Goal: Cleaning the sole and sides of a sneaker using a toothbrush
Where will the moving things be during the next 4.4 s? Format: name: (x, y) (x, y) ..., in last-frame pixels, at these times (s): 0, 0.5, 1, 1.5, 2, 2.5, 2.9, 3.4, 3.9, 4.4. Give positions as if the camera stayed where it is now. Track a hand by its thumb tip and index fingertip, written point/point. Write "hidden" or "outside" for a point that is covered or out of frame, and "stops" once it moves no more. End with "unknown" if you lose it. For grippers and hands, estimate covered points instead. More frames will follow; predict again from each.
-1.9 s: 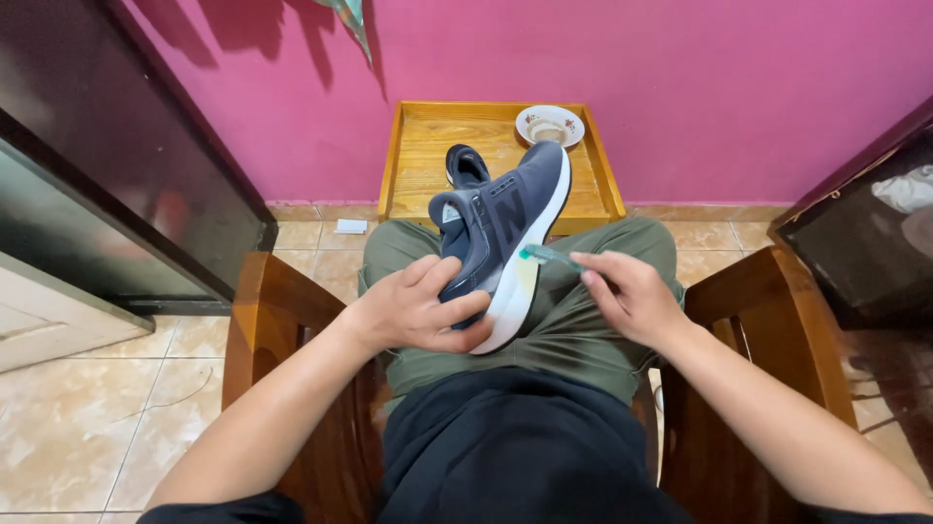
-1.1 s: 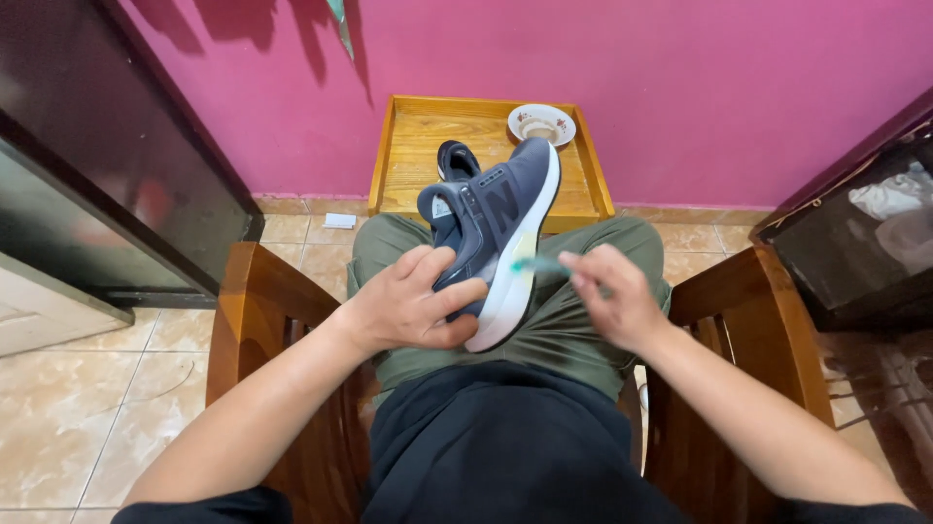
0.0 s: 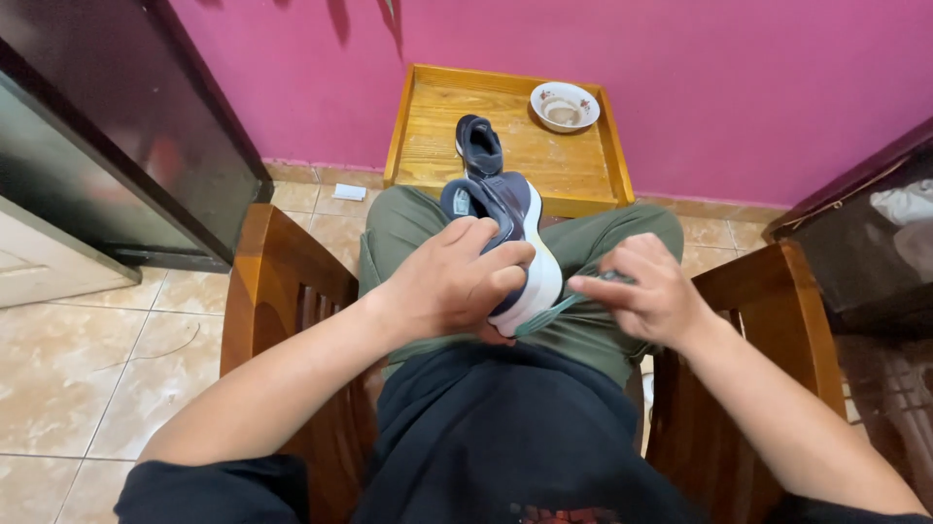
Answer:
navy sneaker with white sole: (506, 245) (514, 231) (528, 235) (530, 228) (525, 228) (530, 231) (545, 244) (547, 239) (523, 223) (522, 231)
green toothbrush: (561, 307) (589, 252) (573, 263) (570, 290) (579, 262) (592, 228) (595, 223) (564, 255) (569, 235) (549, 286)
left hand: (525, 328)/(513, 276) (520, 327)/(509, 303) (510, 316)/(513, 324) (503, 311)/(505, 322) (504, 305)/(507, 318) (493, 314)/(499, 334) (492, 328)/(494, 349) (502, 320)/(507, 340) (499, 300)/(504, 316) (498, 303)/(504, 324)
right hand: (603, 287)/(574, 285) (620, 253)/(603, 242) (605, 265)/(591, 259) (606, 278)/(585, 272) (612, 261)/(599, 251) (617, 240)/(606, 226) (621, 240)/(611, 222) (597, 270)/(578, 253) (603, 252)/(587, 235) (588, 280)/(570, 271)

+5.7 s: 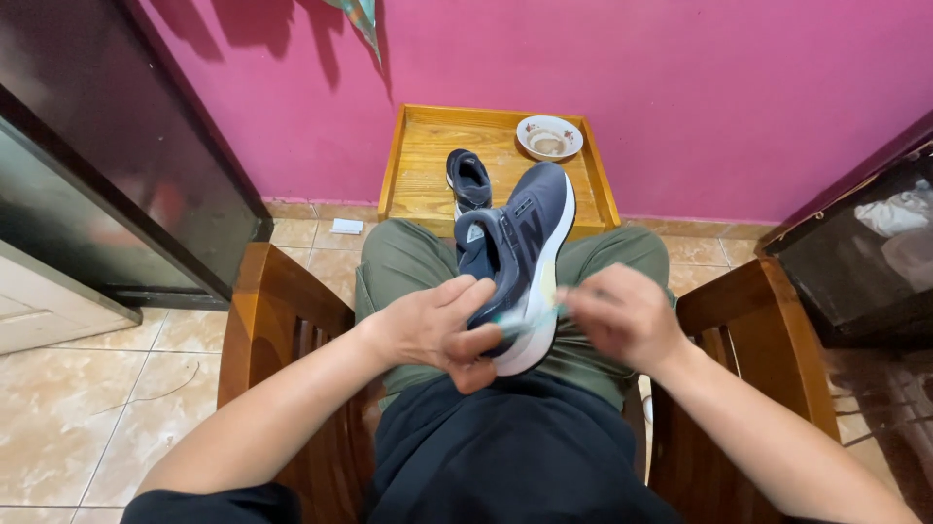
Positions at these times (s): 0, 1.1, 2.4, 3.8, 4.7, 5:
navy sneaker with white sole: (516, 262) (515, 259) (494, 259) (489, 287) (480, 227) (515, 152)
green toothbrush: (539, 313) (617, 210) (568, 260) (574, 255) (600, 228) (672, 190)
left hand: (489, 339)/(501, 366) (475, 346)/(479, 364) (478, 323)/(491, 343) (524, 358)/(473, 303) (514, 319)/(476, 200) (562, 229)/(497, 93)
right hand: (578, 310)/(561, 301) (639, 240)/(614, 234) (599, 266)/(591, 251) (604, 265)/(597, 249) (607, 262)/(600, 235) (613, 239)/(653, 191)

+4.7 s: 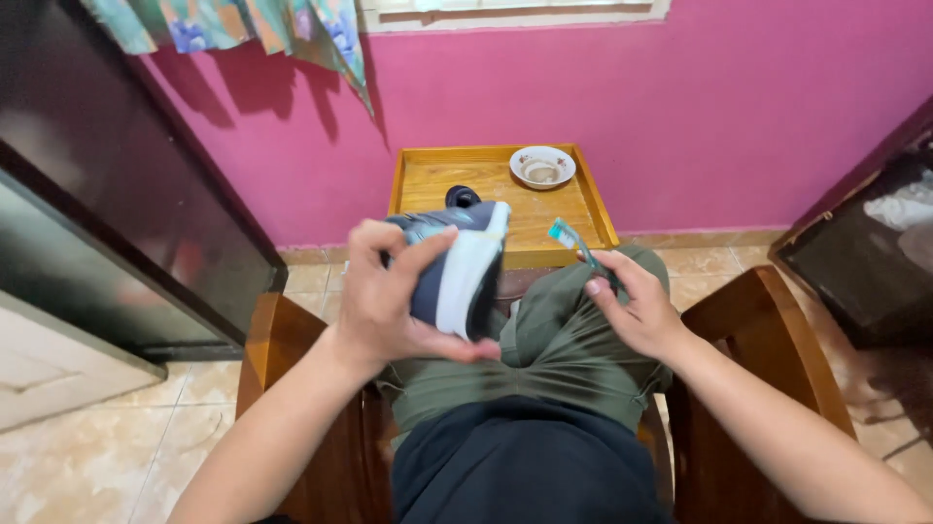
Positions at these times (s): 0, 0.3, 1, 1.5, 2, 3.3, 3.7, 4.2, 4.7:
navy sneaker with white sole: (455, 262) (474, 193) (507, 284) (538, 315) (539, 311) (570, 325) (552, 316) (510, 285) (477, 271)
green toothbrush: (582, 250) (638, 211) (576, 335) (642, 354) (636, 345) (698, 324) (668, 324) (625, 267) (600, 275)
left hand: (496, 345)/(447, 238) (524, 259)/(453, 144) (563, 336)/(520, 282) (526, 326)/(509, 282) (526, 307)/(522, 305) (575, 391)/(551, 286) (571, 362)/(512, 330) (517, 313)/(503, 326) (459, 308)/(481, 310)
right hand: (591, 282)/(582, 257) (588, 261)/(621, 212) (531, 344)/(578, 267) (547, 372)/(579, 282) (559, 362)/(588, 273) (606, 375)/(602, 271) (593, 347)/(606, 253) (634, 303)/(616, 268) (634, 326)/(630, 297)

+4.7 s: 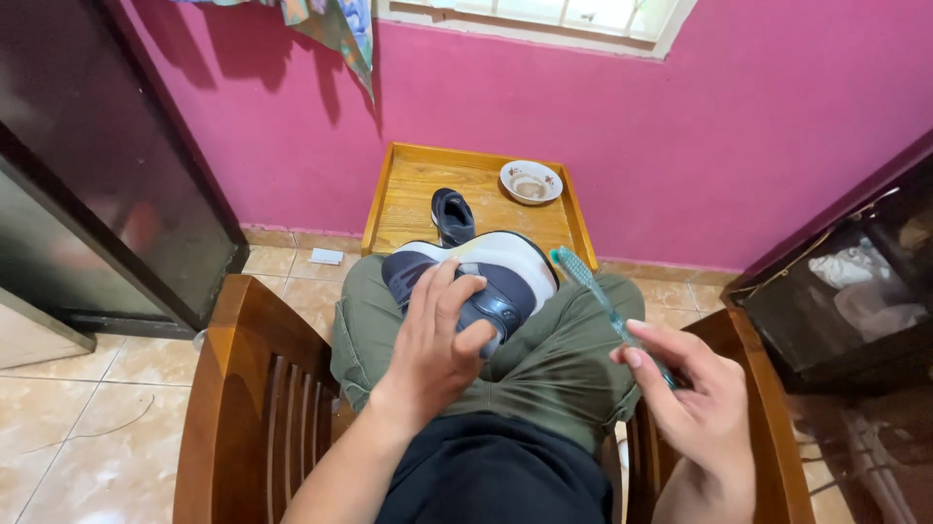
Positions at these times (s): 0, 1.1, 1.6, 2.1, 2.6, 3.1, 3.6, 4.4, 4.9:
navy sneaker with white sole: (481, 284) (438, 242) (490, 184) (458, 198) (444, 282) (481, 320) (491, 329) (480, 316) (468, 287)
green toothbrush: (604, 303) (600, 286) (610, 258) (571, 268) (587, 317) (569, 324) (576, 335) (545, 308) (540, 327)
left hand: (457, 319)/(482, 325) (466, 286)/(464, 304) (533, 278)/(541, 295) (496, 290)/(500, 307) (470, 352)/(469, 347) (481, 365)/(477, 351) (486, 369)/(463, 328) (486, 346)/(447, 306) (474, 320)/(416, 292)
right hand: (631, 358)/(632, 329) (657, 355)/(646, 312) (660, 339)/(652, 293) (615, 327)/(612, 297) (625, 361)/(620, 320) (604, 332)/(588, 318) (602, 343)/(590, 319) (587, 336)/(574, 319) (555, 358)/(554, 333)

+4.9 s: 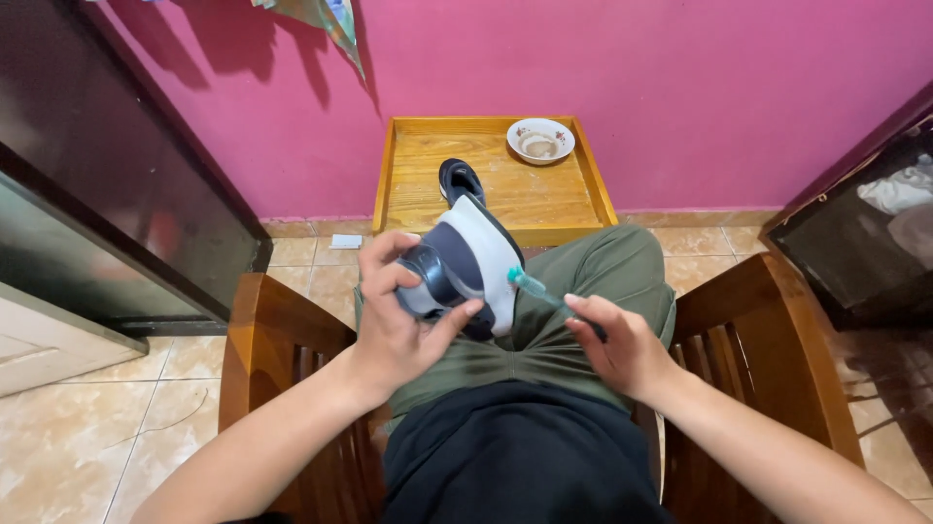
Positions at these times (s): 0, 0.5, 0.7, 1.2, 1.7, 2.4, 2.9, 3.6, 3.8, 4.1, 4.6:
navy sneaker with white sole: (464, 269) (482, 288) (465, 278) (480, 289) (478, 300) (461, 285) (471, 287) (473, 287) (474, 288) (480, 289) (447, 223)
green toothbrush: (553, 298) (558, 283) (539, 303) (564, 294) (553, 304) (533, 322) (540, 303) (550, 299) (559, 305) (571, 308) (504, 204)
left hand: (475, 302)/(409, 281) (493, 330)/(449, 311) (472, 311)/(425, 288) (485, 327)/(448, 300) (485, 321)/(444, 283) (463, 289)/(409, 255) (476, 304)/(429, 268) (482, 321)/(437, 284) (480, 328)/(443, 290) (477, 331)/(462, 301) (464, 237)/(417, 188)
right hand: (570, 328)/(567, 303) (595, 314)/(585, 291) (583, 314)/(571, 306) (598, 311)/(583, 292) (597, 309)/(579, 298) (590, 318)/(563, 314) (600, 301)/(576, 296) (597, 313)/(575, 297) (590, 310)/(573, 291) (590, 315)/(579, 302) (533, 252)/(528, 223)

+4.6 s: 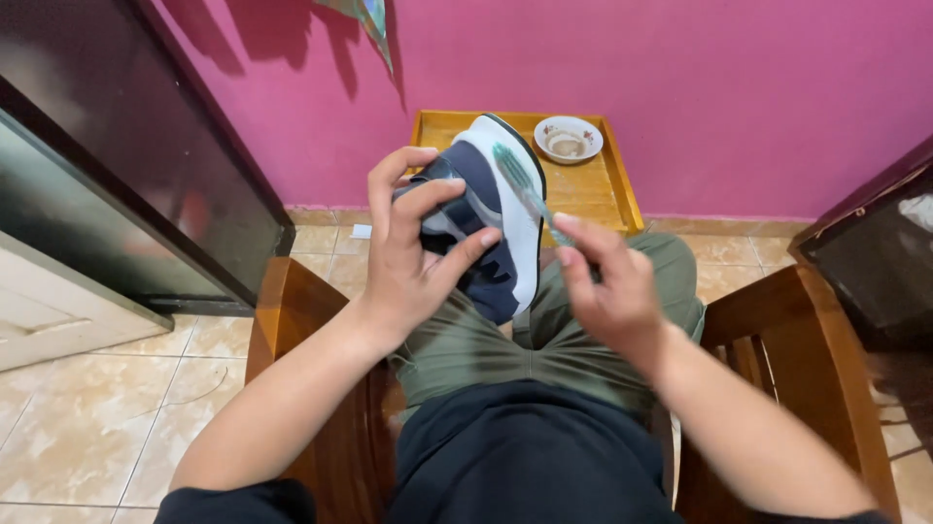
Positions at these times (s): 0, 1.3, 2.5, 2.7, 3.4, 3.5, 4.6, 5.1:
navy sneaker with white sole: (481, 215) (529, 187) (531, 183) (527, 188) (510, 204) (507, 202) (509, 203) (528, 213)
green toothbrush: (536, 201) (594, 202) (583, 225) (585, 246) (582, 236) (561, 264) (571, 257) (579, 221)
left hand: (497, 231)/(455, 180) (538, 219)/(510, 177) (539, 227)/(511, 210) (535, 229)/(507, 204) (516, 232)/(480, 194) (511, 228)/(475, 190) (513, 228)/(479, 191) (534, 239)/(500, 201)
right hand: (563, 250)/(560, 220) (603, 250)/(608, 220) (595, 280)/(603, 254) (593, 296)/(599, 271) (591, 292)/(593, 266) (574, 308)/(577, 286) (581, 307)/(584, 281) (591, 278)/(598, 250)

